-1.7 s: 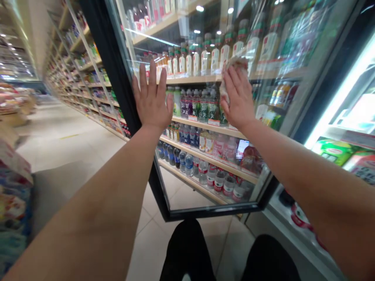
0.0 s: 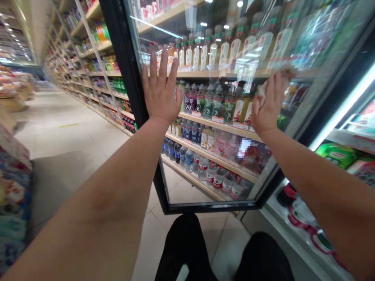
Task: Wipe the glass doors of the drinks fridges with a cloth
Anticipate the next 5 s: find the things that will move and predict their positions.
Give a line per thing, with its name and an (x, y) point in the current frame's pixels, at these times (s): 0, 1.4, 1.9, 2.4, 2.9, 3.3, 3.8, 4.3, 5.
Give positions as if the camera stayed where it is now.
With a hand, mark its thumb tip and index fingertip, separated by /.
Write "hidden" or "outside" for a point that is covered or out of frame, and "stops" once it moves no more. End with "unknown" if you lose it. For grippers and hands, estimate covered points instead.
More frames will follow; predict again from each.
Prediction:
small beige patterned cloth: (274, 85) (213, 84) (229, 72) (223, 81) (201, 97) (192, 96) (229, 71) (213, 79) (235, 83)
left hand: (185, 91)/(178, 59) (181, 91)/(178, 60) (183, 90)/(179, 60) (182, 90)/(176, 59) (182, 90)/(176, 59) (180, 90)/(176, 60) (181, 89)/(178, 59) (179, 90)/(177, 59) (178, 90)/(176, 59)
right hand: (262, 96)/(275, 72) (210, 110)/(201, 88) (213, 98)/(216, 73) (211, 103)/(210, 79) (203, 120)/(192, 99) (193, 120)/(180, 99) (214, 95)/(218, 67) (208, 107)/(201, 85) (220, 109)/(222, 84)

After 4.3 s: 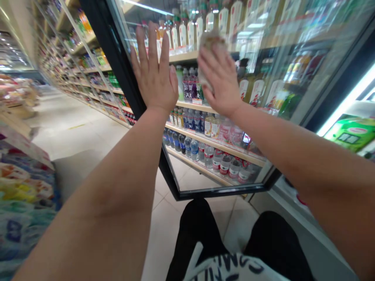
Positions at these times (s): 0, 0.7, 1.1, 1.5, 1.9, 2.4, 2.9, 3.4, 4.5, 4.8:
small beige patterned cloth: (211, 54) (237, 56) (275, 52) (278, 48) (256, 52) (297, 35) (199, 38) (195, 57) (188, 53) (157, 28)
left hand: (174, 73)/(166, 33) (172, 72)/(166, 33) (172, 72)/(166, 34) (173, 72)/(167, 35) (174, 75)/(165, 35) (175, 75)/(166, 34) (178, 66)/(168, 32) (193, 88)/(200, 59) (203, 80)/(202, 52) (182, 57)/(167, 23)
right hand: (207, 90)/(198, 64) (221, 90)/(222, 60) (253, 70)/(270, 45) (253, 72)/(270, 40) (243, 87)/(243, 58) (266, 61)/(282, 30) (183, 59)/(186, 23) (243, 52)/(249, 18) (242, 67)/(246, 32) (243, 67)/(246, 33)

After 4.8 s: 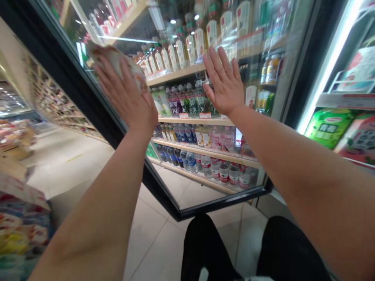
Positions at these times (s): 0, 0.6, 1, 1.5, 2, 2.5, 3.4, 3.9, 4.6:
small beige patterned cloth: (117, 69) (121, 83) (170, 96) (134, 86) (156, 57) (181, 92) (188, 102) (140, 93) (179, 72)
left hand: (148, 87)/(127, 62) (146, 92)/(120, 74) (181, 117)/(184, 98) (155, 94)/(134, 68) (175, 81)/(166, 53) (187, 109)/(190, 91) (190, 123)/(201, 110) (159, 113)/(150, 89) (189, 96)/(193, 76)

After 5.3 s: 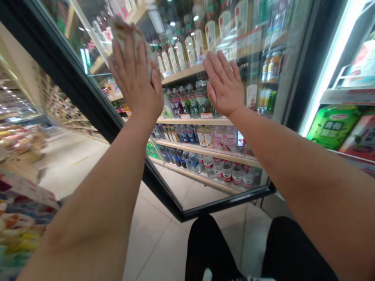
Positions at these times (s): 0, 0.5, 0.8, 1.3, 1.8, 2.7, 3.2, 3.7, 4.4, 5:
small beige patterned cloth: (129, 45) (150, 27) (190, 59) (177, 41) (193, 43) (200, 71) (194, 47) (204, 36) (209, 22) (202, 39)
left hand: (153, 72)/(145, 43) (171, 68)/(167, 37) (190, 82)/(195, 60) (189, 74)/(188, 47) (208, 73)/(203, 46) (157, 53)/(139, 12) (159, 60)/(139, 10) (158, 67)/(138, 13) (159, 56)/(139, 15) (159, 54)/(139, 13)
right hand: (210, 85)/(202, 62) (210, 85)/(201, 63) (211, 85)/(201, 62) (211, 85)/(203, 62) (206, 91)/(208, 55) (198, 93)/(195, 74) (201, 74)/(185, 53) (204, 52)/(193, 32) (209, 41)/(204, 16) (205, 62)/(194, 42)

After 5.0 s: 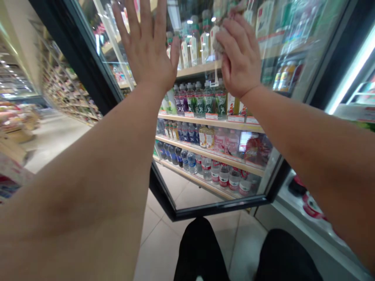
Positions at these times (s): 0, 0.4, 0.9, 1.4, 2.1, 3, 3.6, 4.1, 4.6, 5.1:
small beige patterned cloth: (227, 31) (230, 36) (249, 1) (251, 11) (218, 9) (241, 32) outside (233, 33) (251, 1) (260, 3)
left hand: (180, 40)/outside (178, 42)/outside (176, 47)/outside (179, 43)/outside (177, 44)/outside (174, 48)/outside (178, 46)/outside (177, 42)/outside stops
right hand: (227, 56)/(217, 33) (224, 71)/(216, 44) (247, 17)/outside (245, 41)/(248, 7) (226, 38)/(214, 0) (240, 57)/(233, 31) (225, 28)/outside (231, 62)/(221, 35) (245, 29)/outside (253, 41)/(246, 8)

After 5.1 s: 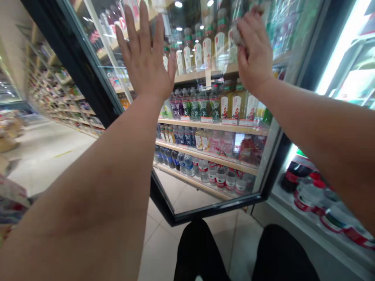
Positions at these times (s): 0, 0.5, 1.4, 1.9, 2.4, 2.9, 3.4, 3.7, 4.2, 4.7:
small beige patterned cloth: (243, 25) (204, 26) (222, 16) (208, 39) (222, 45) (206, 49) (207, 39) (191, 31) (212, 15) (207, 41)
right hand: (240, 55)/(232, 28) (208, 46)/(196, 19) (215, 44)/(208, 15) (211, 67)/(198, 48) (218, 68)/(207, 48) (209, 65)/(195, 48) (211, 57)/(197, 37) (198, 48)/(181, 31) (208, 49)/(195, 18) (205, 64)/(196, 31)

